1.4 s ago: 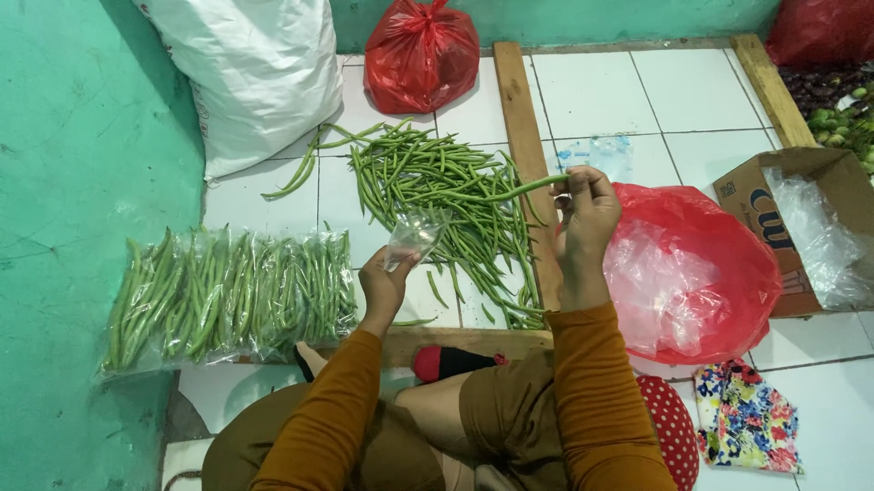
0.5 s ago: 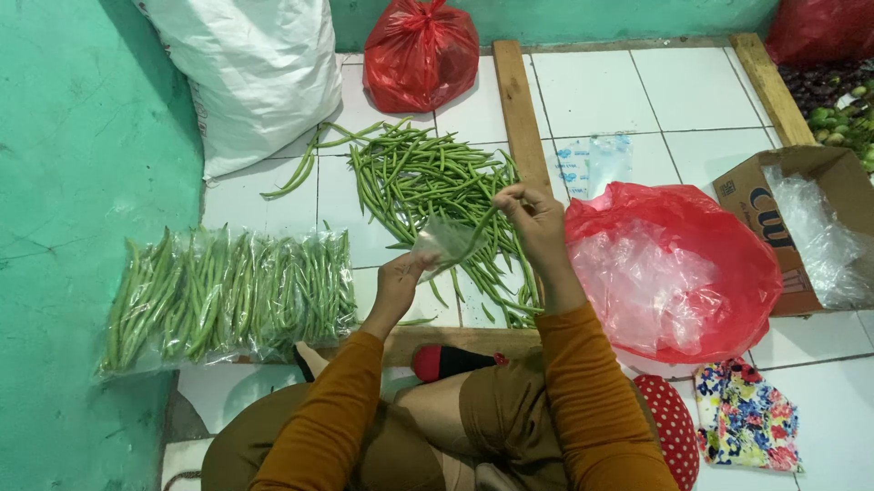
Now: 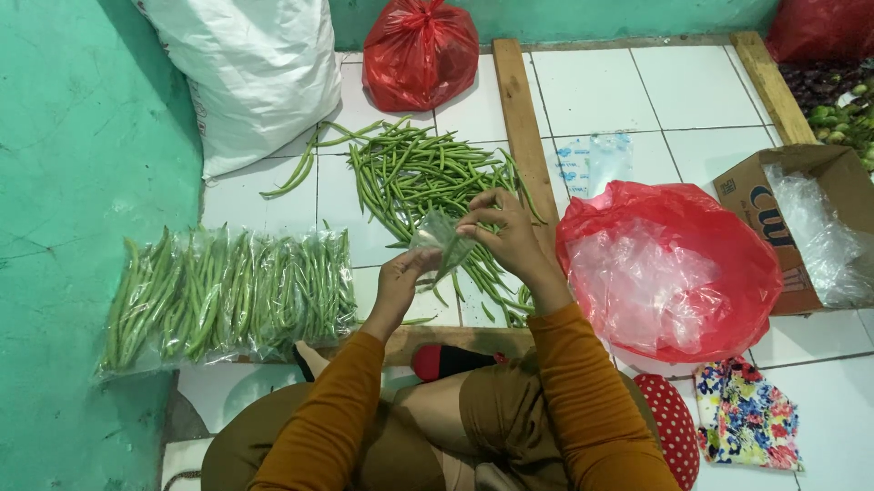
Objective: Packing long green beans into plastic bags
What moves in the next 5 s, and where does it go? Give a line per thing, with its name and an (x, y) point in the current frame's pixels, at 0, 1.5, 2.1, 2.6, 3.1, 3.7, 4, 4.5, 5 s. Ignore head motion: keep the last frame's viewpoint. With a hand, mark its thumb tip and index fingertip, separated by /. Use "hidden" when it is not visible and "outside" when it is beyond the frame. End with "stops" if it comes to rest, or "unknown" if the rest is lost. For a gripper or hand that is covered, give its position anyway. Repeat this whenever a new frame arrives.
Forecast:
small clear plastic bag: (440, 245) (474, 198) (464, 217) (449, 224) (428, 242) (425, 250) stops
long green bean: hidden hidden hidden (394, 223) (301, 232) (347, 242) (349, 248) (378, 249) (379, 256)
left hand: (429, 250)/(439, 248) (422, 261)/(422, 249) (421, 258)/(423, 261) (369, 208)/(365, 197) (247, 230)/(233, 214) (289, 238)/(283, 221) (296, 238)/(293, 222) (337, 235)/(336, 218) (339, 234)/(339, 218)
right hand: (461, 224)/(462, 225) (477, 210)/(471, 197) (475, 227)/(472, 218) (462, 231)/(466, 236) (440, 254)/(436, 252) (442, 258)/(430, 250) (438, 260)/(430, 256) (433, 249)/(420, 248) (433, 246)/(420, 242)

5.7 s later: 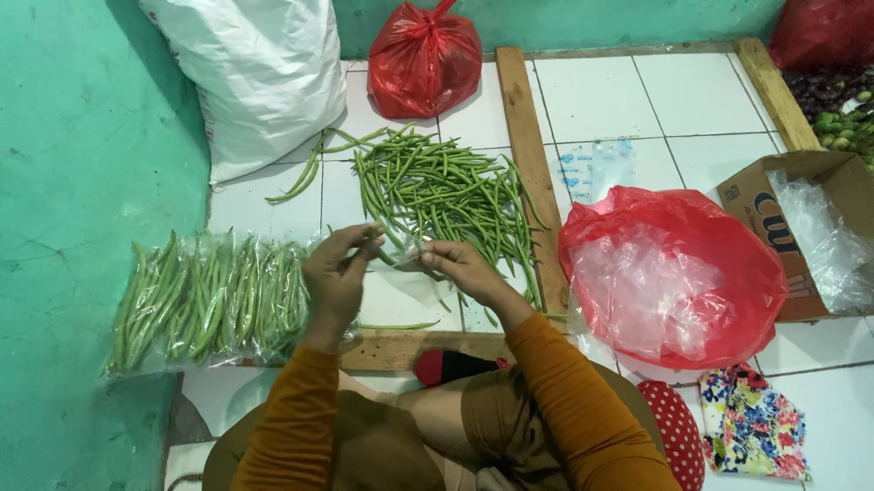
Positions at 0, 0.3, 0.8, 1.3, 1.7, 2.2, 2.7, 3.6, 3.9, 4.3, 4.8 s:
small clear plastic bag: (411, 256) (427, 254) (439, 221) (462, 211) (508, 196) (508, 194) (480, 207) (418, 260) stops
long green bean: (392, 263) (427, 272) (437, 257) (460, 228) (512, 205) (511, 199) (490, 208) hidden hidden hidden hidden
long green bean: hidden hidden hidden hidden hidden hidden (398, 224) (306, 245) (305, 242) (348, 242) (384, 244)
left hand: (377, 239)/(376, 226) (419, 251)/(418, 236) (415, 246)/(423, 248) (425, 257)/(416, 245) (432, 286)/(432, 274) (448, 285)/(437, 264) (393, 220)/(380, 211) (313, 249)/(299, 268) (315, 245)/(304, 265) (361, 244)/(351, 259) (379, 242)/(376, 255)
right hand: (424, 256)/(413, 257) (425, 241)/(413, 241) (458, 215)/(451, 206) (455, 216)/(447, 204) (506, 188)/(502, 176) (499, 192)/(497, 178) (470, 209)/(465, 195) (414, 281)/(398, 268) (413, 282)/(396, 271) (409, 273)/(398, 268) (415, 266)/(401, 266)

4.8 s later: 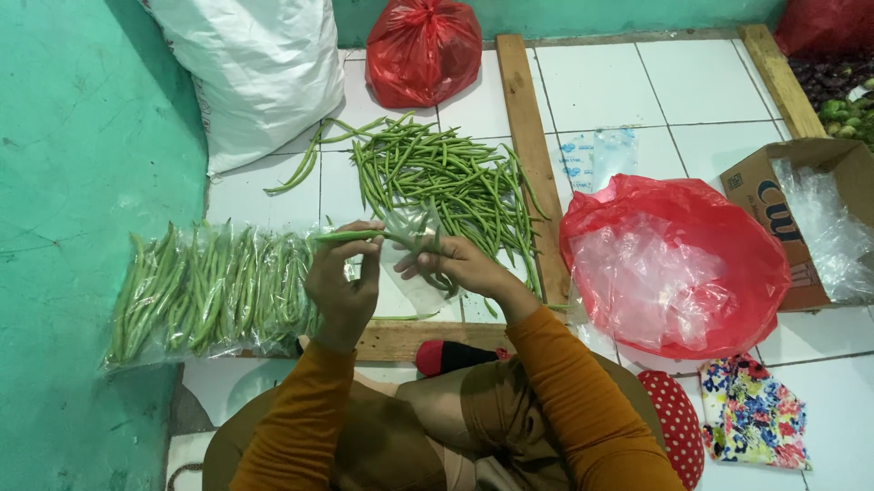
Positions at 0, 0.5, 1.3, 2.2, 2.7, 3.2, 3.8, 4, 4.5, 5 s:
small clear plastic bag: (419, 247) (415, 253) (448, 214) (492, 197) (491, 197) (489, 198) (489, 197) (486, 198) (455, 219) (414, 263)
long green bean: (386, 235) (406, 262) (425, 231) hidden hidden hidden hidden hidden hidden hidden
long green bean: hidden hidden hidden hidden hidden hidden (401, 257) (402, 274) (357, 205) (314, 254)
left hand: (382, 232)/(378, 245) (373, 237)/(344, 198) (428, 250)/(419, 235) (403, 280)/(418, 261) (419, 287)/(436, 268) (421, 292)/(437, 270) (424, 290)/(433, 267) (422, 287)/(431, 275) (349, 191)/(346, 189) (309, 259)/(300, 276)
right hand: (417, 257)/(404, 257) (416, 255)/(399, 246) (444, 215)/(433, 199) (480, 189)/(476, 179) (472, 189)/(473, 181) (471, 191)/(470, 185) (469, 195)/(466, 186) (472, 197)/(470, 189) (438, 225)/(440, 225) (399, 271)/(398, 278)

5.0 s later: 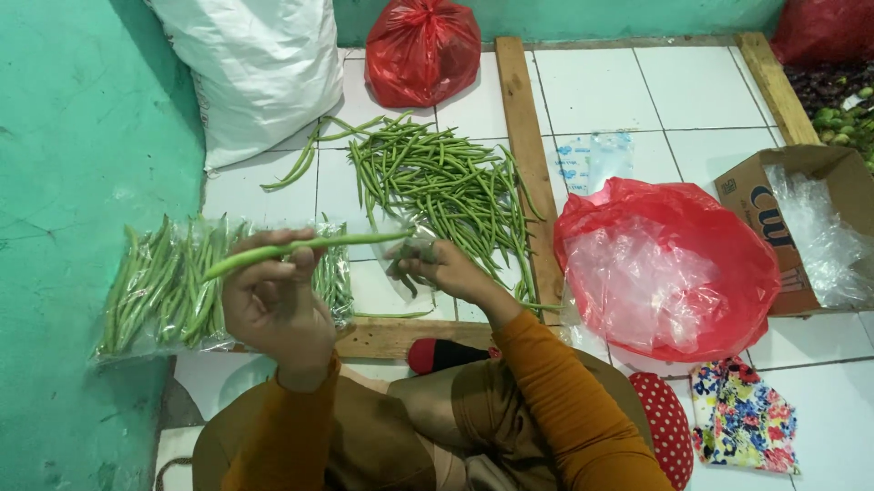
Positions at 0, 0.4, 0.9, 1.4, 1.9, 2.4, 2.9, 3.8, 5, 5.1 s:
small clear plastic bag: (408, 258) (404, 258) (398, 267) (404, 273) (405, 263) (419, 254) (414, 253) (432, 243) (496, 203) (495, 202)
long green bean: (307, 244) (334, 238) (343, 234) (359, 229) (381, 240) (403, 232) (400, 237) hidden hidden hidden
left hand: (302, 249)/(293, 266) (340, 242)/(341, 257) (335, 230)/(342, 230) (353, 226)/(359, 225) (368, 228)/(372, 220) (401, 241)/(388, 221) (381, 228)/(385, 225) (443, 256)/(405, 203) (416, 286)/(423, 270) (414, 283)/(424, 259)
right hand: (393, 266)/(393, 273) (392, 270)/(389, 275) (395, 270)/(383, 274) (398, 266)/(384, 263) (408, 254)/(388, 238) (411, 242)/(392, 231) (409, 244)/(391, 231) (449, 211)/(424, 205) (485, 185)/(500, 175) (482, 183)/(497, 175)

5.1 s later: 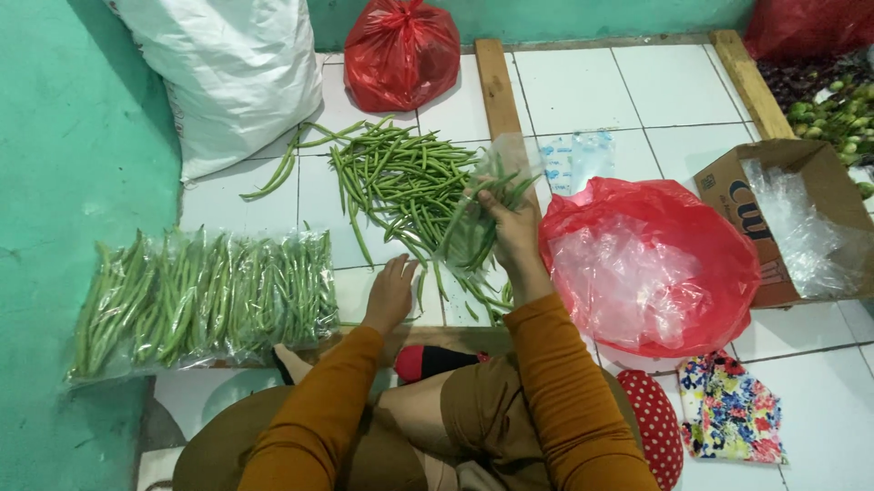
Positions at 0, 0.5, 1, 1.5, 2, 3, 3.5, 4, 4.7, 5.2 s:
small clear plastic bag: (486, 203) (481, 200) (466, 209) (413, 238) (408, 244) (406, 252) (409, 257) (428, 233) (406, 224) (420, 230)
long green bean: hidden hidden (385, 228) (262, 216) (334, 233) (389, 265) hidden hidden hidden hidden
left hand: (406, 286)/(416, 262) (407, 272)/(412, 265) (374, 231)/(377, 225) (212, 224)/(190, 221) (290, 236)/(269, 231) (375, 240)/(377, 231) (387, 242)/(400, 242) (443, 274)/(433, 267) (409, 246)/(408, 249) (416, 255)/(413, 253)
right hand: (472, 185)/(487, 176) (459, 189)/(469, 184) (435, 200)/(444, 192) (405, 259)/(405, 252) (407, 260)/(402, 256) (406, 248)/(388, 245) (405, 242)/(390, 244) (427, 204)/(411, 207) (407, 230)/(410, 215) (401, 241)/(403, 238)

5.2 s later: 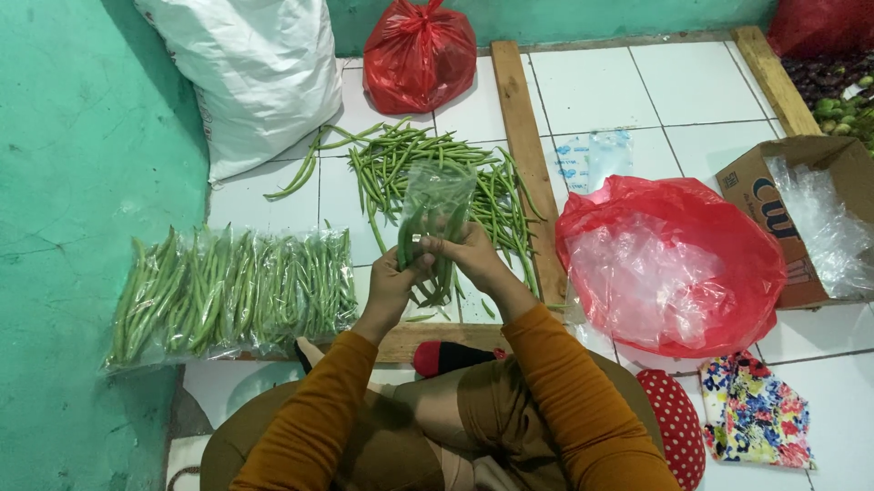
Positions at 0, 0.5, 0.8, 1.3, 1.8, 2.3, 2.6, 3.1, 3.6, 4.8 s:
small clear plastic bag: (434, 229) (440, 236) (441, 238) (430, 233) (402, 220) (400, 220) (408, 225) (412, 230) (423, 240) (439, 246)
long green bean: hidden hidden hidden hidden hidden hidden hidden (486, 225) (518, 189) (455, 229)
left hand: (430, 253)/(427, 252) (421, 250)/(434, 258) (452, 282)/(445, 267) (454, 271)/(442, 262) (431, 255)/(417, 253) (414, 237)/(411, 240) (418, 243)/(414, 248) (418, 243)/(413, 246) (421, 250)/(420, 249) (431, 252)/(434, 254)
right hand: (415, 239)/(417, 236) (406, 242)/(411, 244) (404, 240)/(407, 242) (436, 241)/(430, 203) (485, 245)/(483, 236) (469, 271)/(460, 258) (474, 269)/(464, 258) (489, 214)/(490, 203) (590, 161)/(593, 156) (475, 190)/(475, 189)

